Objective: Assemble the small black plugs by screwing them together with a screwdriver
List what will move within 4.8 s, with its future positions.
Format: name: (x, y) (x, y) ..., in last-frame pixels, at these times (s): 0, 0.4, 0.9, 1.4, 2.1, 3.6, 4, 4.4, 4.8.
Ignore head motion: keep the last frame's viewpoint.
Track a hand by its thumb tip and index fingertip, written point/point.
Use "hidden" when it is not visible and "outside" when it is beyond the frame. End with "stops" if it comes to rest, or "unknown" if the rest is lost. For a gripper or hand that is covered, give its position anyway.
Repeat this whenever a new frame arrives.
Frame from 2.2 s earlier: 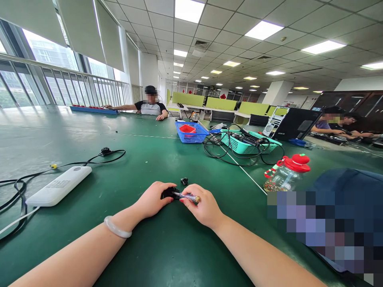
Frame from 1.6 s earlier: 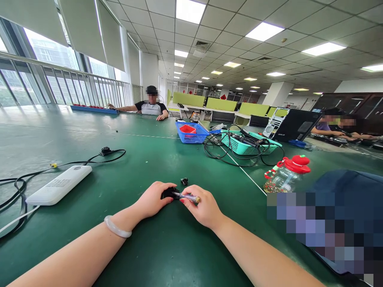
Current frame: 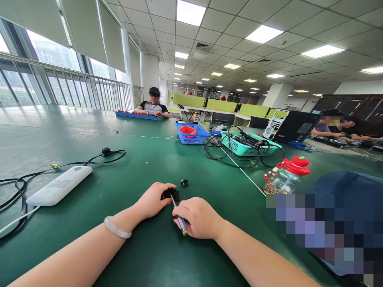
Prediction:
small silver screwdriver with gold cap: (179, 216) (178, 217) (185, 203) (185, 203) (184, 204) stops
right hand: (177, 220)/(175, 217) (176, 219)/(174, 220) (180, 203)/(176, 201) (179, 203)/(176, 201) (179, 204)/(176, 202) (177, 208)/(175, 206) (177, 207)/(175, 205) stops

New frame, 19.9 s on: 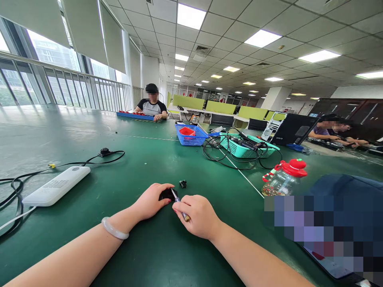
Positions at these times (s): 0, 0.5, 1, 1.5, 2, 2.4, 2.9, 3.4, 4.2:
small silver screwdriver with gold cap: (181, 206) (185, 209) (185, 207) (195, 188) (190, 200) (194, 193) (189, 208) (185, 202) (199, 190)
right hand: (176, 208)/(176, 211) (180, 208)/(178, 211) (181, 206)/(177, 208) (198, 179)/(193, 188) (184, 196)/(183, 203) (194, 182)/(192, 195) (184, 205)/(183, 213) (181, 198)/(179, 206) (199, 186)/(193, 192)

